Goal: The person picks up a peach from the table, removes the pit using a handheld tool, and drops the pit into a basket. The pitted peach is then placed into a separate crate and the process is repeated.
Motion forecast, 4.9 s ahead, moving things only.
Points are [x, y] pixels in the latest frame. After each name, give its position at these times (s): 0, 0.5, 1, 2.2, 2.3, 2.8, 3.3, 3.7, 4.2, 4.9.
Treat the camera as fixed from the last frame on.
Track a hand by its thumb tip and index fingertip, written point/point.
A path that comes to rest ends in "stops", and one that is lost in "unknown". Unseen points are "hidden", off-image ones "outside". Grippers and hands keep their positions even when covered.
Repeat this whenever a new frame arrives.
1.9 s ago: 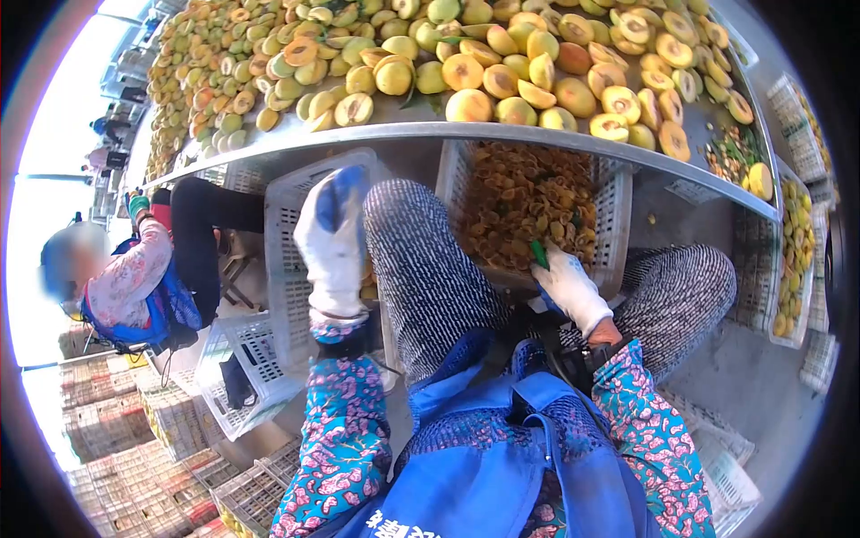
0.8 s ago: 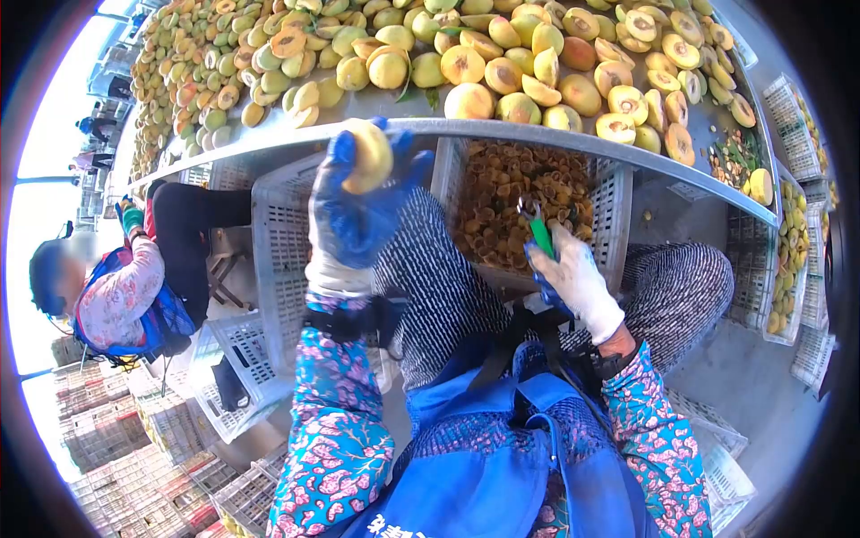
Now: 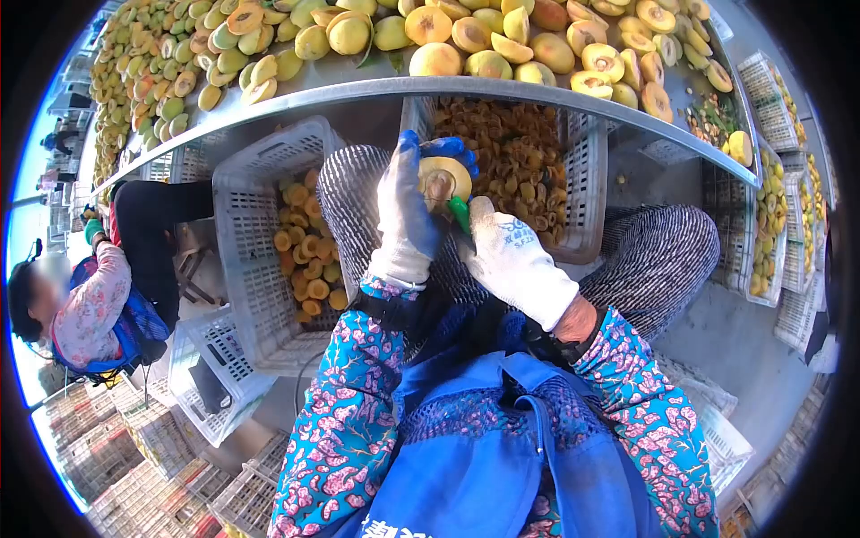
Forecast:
green-handled pitting tool: [458, 211] [474, 217] [477, 229] [519, 232] [511, 236] [512, 197] [471, 190] [472, 208] [462, 217] [484, 208]
yellow peach half: [442, 183] [454, 191] [470, 208] hidden hidden hidden hidden hidden hidden hidden
orange-fleshed peach half: [263, 70] [263, 70] [263, 70] [263, 70] [263, 68] [265, 88] [432, 164] [440, 177] [443, 189] [471, 186]
left hand: [403, 138]/[445, 144] [428, 136]/[463, 149] [480, 145]/[493, 176] [237, 77]/[214, 76] [270, 64]/[248, 51] [224, 83]/[276, 59] [383, 128]/[439, 112] [407, 139]/[444, 116] [422, 140]/[454, 132] [459, 134]/[488, 138]
right hand: [461, 239]/[474, 218] [470, 250]/[467, 256] [486, 253]/[464, 272] [516, 246]/[528, 233] [510, 248]/[520, 235] [508, 217]/[512, 202] [468, 217]/[487, 205] [467, 237]/[481, 224] [459, 245]/[456, 259] [497, 224]/[470, 249]

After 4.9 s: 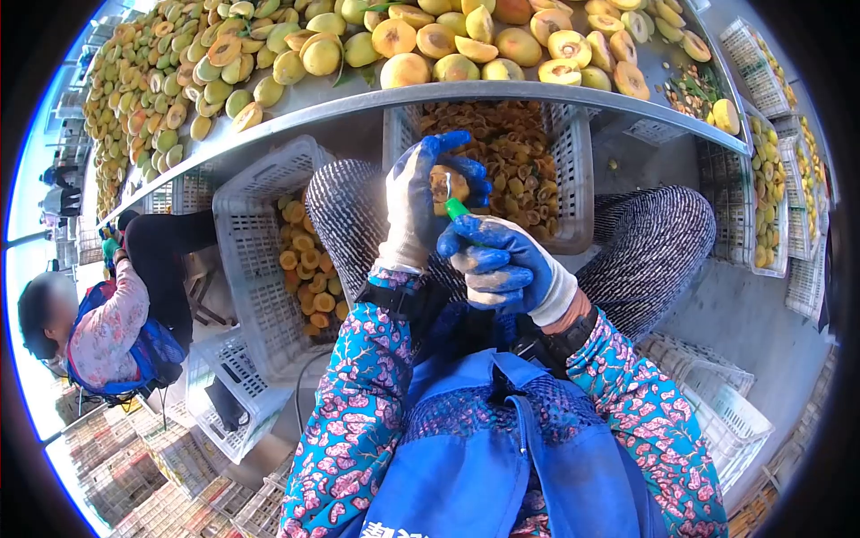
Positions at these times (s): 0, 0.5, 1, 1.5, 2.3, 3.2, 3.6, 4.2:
green-handled pitting tool: [456, 208] [473, 204] [521, 210] [498, 221] [484, 164] [458, 236] [450, 232] [456, 216]
orange-fleshed peach half: [447, 188] [447, 177] [272, 208] hidden hidden hidden hidden hidden
yellow peach half: [247, 117] [247, 117] [247, 117] [248, 117] [395, 152] [437, 209] [436, 201] [442, 189]
left hand: [428, 140]/[460, 139] [416, 126]/[451, 132] [233, 185]/[248, 165] [248, 114]/[232, 117] [341, 131]/[387, 115] [404, 164]/[434, 165] [402, 153]/[437, 161] [407, 140]/[446, 154]
right hand: [471, 222]/[445, 249] [473, 226]/[486, 221] [518, 224]/[532, 213] [496, 234]/[510, 223] [475, 190]/[495, 186] [463, 260]/[473, 242] [442, 259]/[445, 264] [474, 222]/[457, 244]

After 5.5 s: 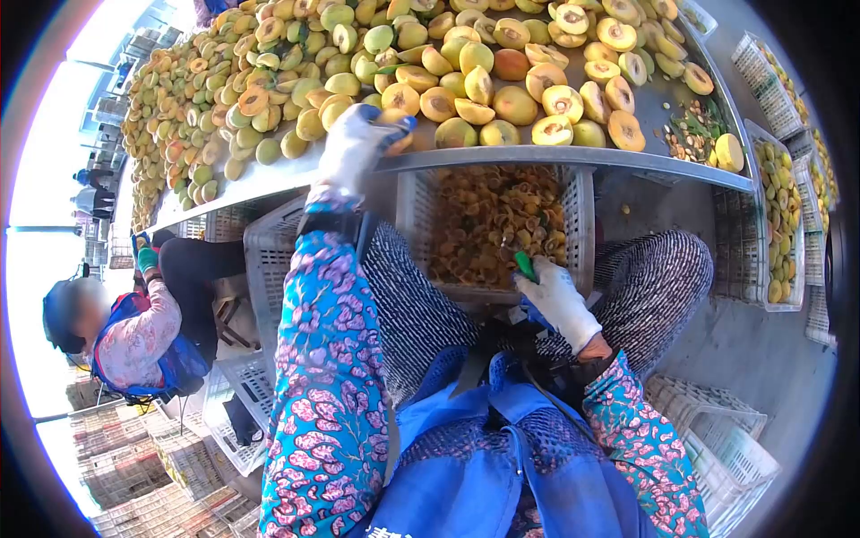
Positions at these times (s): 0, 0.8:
green-handled pitting tool: [524, 264] [437, 262]
large blushed peach half: [392, 132] [411, 239]
left hand: [405, 120]/[389, 121] [364, 219]/[415, 206]
right hand: [520, 279]/[532, 273] [439, 286]/[454, 265]

